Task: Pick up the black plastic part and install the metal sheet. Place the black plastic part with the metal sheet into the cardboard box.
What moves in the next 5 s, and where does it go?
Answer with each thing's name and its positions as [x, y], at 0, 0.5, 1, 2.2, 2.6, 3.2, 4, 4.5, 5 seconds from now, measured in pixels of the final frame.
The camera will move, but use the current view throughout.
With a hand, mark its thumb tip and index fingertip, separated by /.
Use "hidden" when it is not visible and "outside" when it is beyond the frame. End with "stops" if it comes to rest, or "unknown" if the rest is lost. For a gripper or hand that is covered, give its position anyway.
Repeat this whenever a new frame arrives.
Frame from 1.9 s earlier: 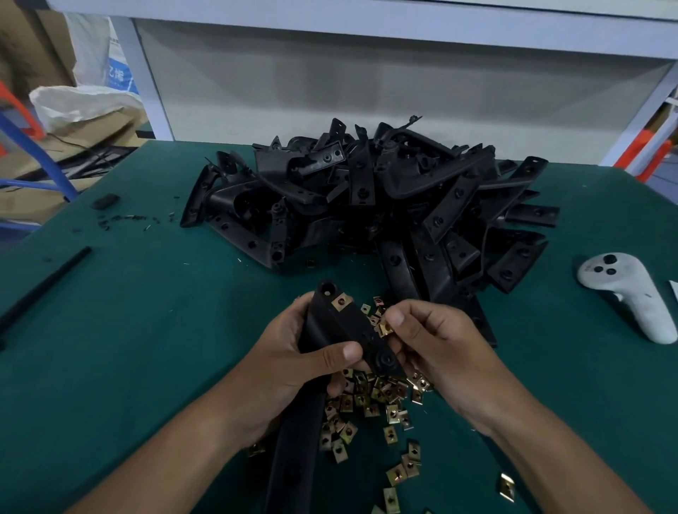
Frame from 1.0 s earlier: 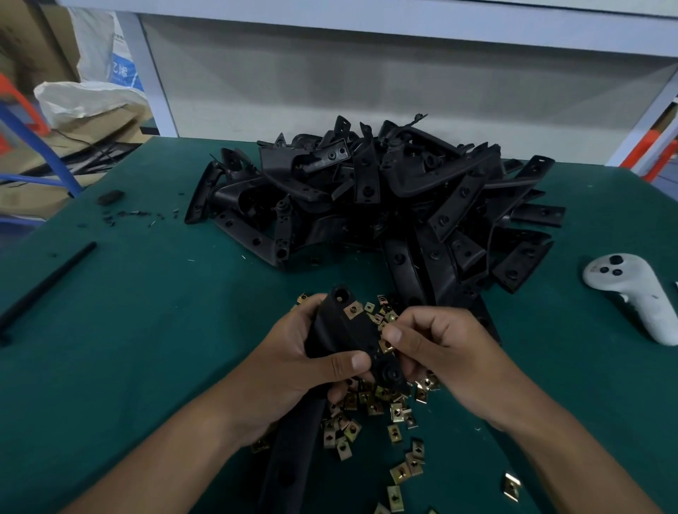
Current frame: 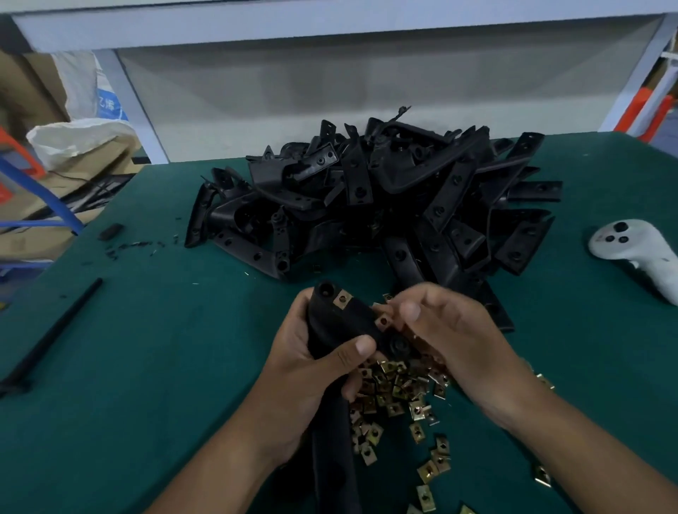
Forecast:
black plastic part: [335, 366] [328, 362] [381, 371] hidden hidden hidden hidden hidden hidden
black plastic part: [261, 252] [261, 252] [261, 252] [261, 252] [261, 252] [229, 240] [293, 244] [288, 304] [302, 304]
brass metal clip: [383, 321] [365, 308] [394, 285] hidden hidden hidden hidden hidden hidden
left hand: [378, 340]/[353, 315] [354, 320]/[343, 301] [344, 303]/[364, 291] [583, 303]/[568, 285] [294, 252]/[267, 233] [217, 258]/[233, 247] [292, 282]/[277, 265] [317, 300]/[309, 292] [325, 298]/[327, 291]
right hand: [391, 313]/[386, 322] [372, 338]/[376, 305] [403, 303]/[408, 271] unknown

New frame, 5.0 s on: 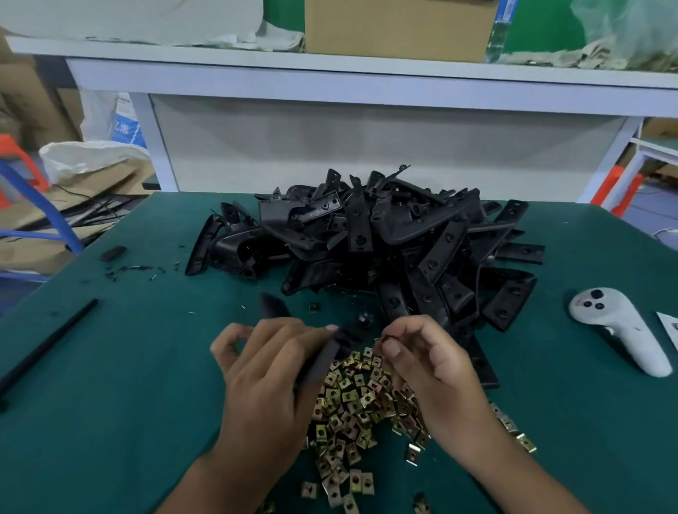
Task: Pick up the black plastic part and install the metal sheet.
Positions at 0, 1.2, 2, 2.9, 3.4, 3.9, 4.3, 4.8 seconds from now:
black plastic part: [309, 348] [375, 409] [381, 438] [366, 427] [367, 436] [374, 421] [370, 422] [368, 418]
brass metal clip: [381, 342] [390, 339] [389, 347] [382, 355] [373, 356] [372, 348] [368, 352] [367, 352]
left hand: [328, 342]/[328, 335] [400, 395]/[387, 368] [387, 381]/[394, 380] [372, 379]/[388, 378] [374, 375]/[390, 375] [376, 370]/[377, 330] [370, 368]/[376, 339] [370, 367]/[373, 342]
right hand: [388, 343]/[381, 342] [392, 346]/[379, 334] [395, 340]/[387, 334] [375, 376]/[375, 349] [377, 368]/[369, 339] [378, 364]/[387, 325] [381, 361]/[382, 335] [377, 359]/[379, 334]

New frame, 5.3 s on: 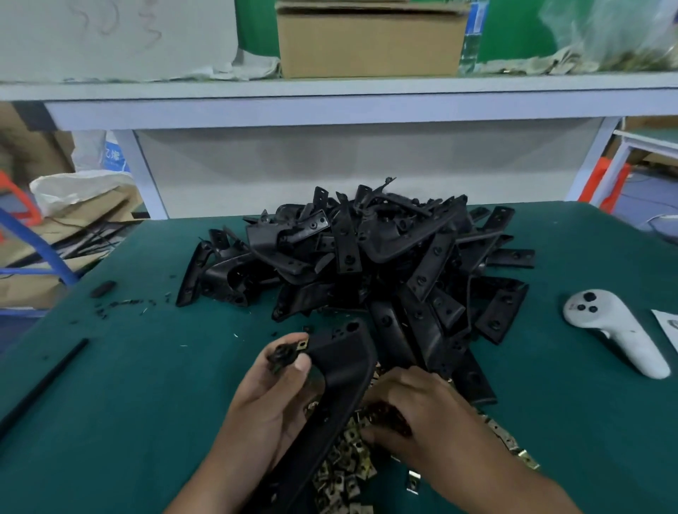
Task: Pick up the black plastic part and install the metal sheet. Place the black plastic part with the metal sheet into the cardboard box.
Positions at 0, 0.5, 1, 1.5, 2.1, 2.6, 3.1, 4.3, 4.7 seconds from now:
black plastic part: [334, 397] [336, 436] [334, 452] [341, 468] [339, 480] [335, 479] [333, 462] outside hidden
brass metal clip: [302, 344] [315, 367] [324, 385] [335, 395] [339, 395] [334, 390] [322, 381] outside hidden
brass metal clip: hidden hidden [383, 361] [381, 377] [374, 381] [371, 393] [366, 377] outside hidden
left hand: [306, 366]/[315, 338] [340, 394]/[328, 362] [362, 407]/[374, 380] [374, 415]/[382, 399] [376, 421]/[381, 410] [360, 410]/[365, 396] [357, 396]/[346, 366] outside unknown
right hand: [356, 432]/[351, 398] [374, 396]/[366, 394] [382, 362]/[383, 362] [383, 377]/[362, 368] [374, 382]/[379, 386] [370, 387]/[369, 389] [367, 400]/[362, 366] outside unknown

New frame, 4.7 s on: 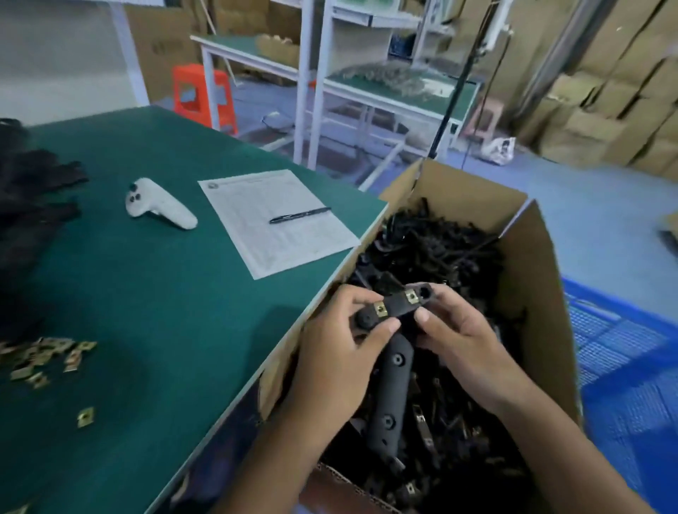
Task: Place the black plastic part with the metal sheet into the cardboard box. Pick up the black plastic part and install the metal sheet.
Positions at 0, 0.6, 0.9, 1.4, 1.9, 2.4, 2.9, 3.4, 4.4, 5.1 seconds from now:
left hand: [393, 322]/[382, 299] outside outside outside outside outside outside outside outside outside
right hand: [416, 310]/[403, 291] [133, 398]/[121, 382] outside outside outside outside outside outside outside outside

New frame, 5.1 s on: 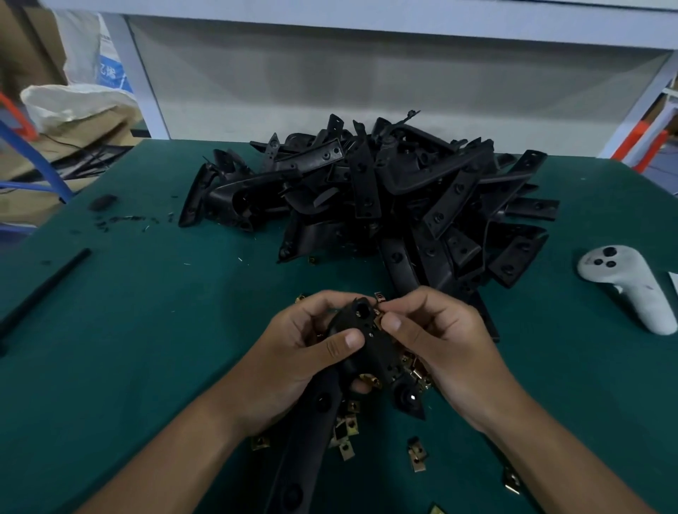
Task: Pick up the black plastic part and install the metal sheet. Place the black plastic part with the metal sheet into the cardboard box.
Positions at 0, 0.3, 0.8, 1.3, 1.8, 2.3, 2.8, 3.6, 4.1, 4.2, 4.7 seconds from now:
black plastic part: [339, 376] [335, 369] [304, 349] [316, 351] [324, 356] [328, 366] [328, 369] [321, 367] [375, 378] [456, 417] outside
brass metal clip: [378, 316] [364, 311] [317, 280] [325, 290] [328, 300] [335, 307] [337, 309] [330, 303] [365, 292] [443, 312] outside
brass metal clip: hidden hidden hidden [393, 309] [393, 308] [381, 319] [381, 322] [365, 327] [412, 309] [501, 333] outside
left hand: [361, 331]/[373, 307] [358, 318]/[360, 296] [316, 286]/[335, 286] [335, 319]/[333, 282] [362, 339]/[341, 299] [369, 353]/[347, 308] [369, 354]/[347, 310] [366, 344]/[342, 308] [387, 319]/[378, 289] [470, 344]/[456, 304] outside
right hand: [381, 310]/[377, 312] [385, 321]/[367, 297] [376, 345]/[370, 304] [401, 305]/[381, 299] [390, 313]/[380, 298] [391, 314]/[382, 310] [385, 317]/[382, 317] [372, 357]/[367, 320] [422, 327]/[417, 303] [516, 346]/[507, 319] outside

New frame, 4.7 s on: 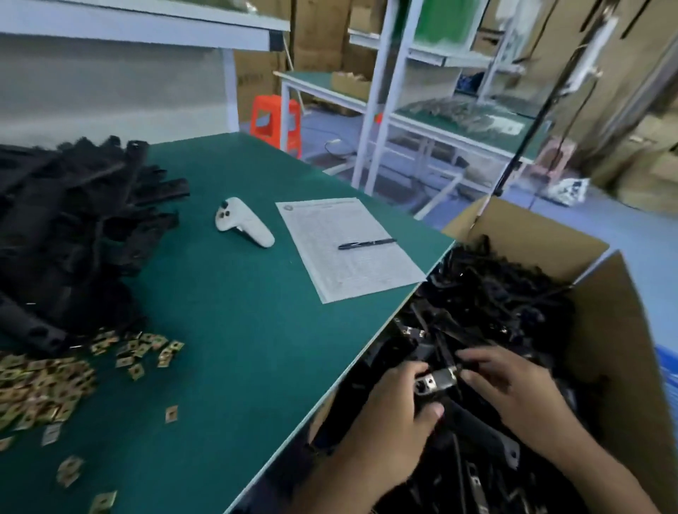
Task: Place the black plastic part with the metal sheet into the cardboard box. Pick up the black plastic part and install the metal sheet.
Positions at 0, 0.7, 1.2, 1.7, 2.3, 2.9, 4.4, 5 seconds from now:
left hand: [442, 394]/[433, 354] outside outside outside outside outside outside outside
right hand: [459, 376]/[455, 360] outside outside outside outside outside outside outside

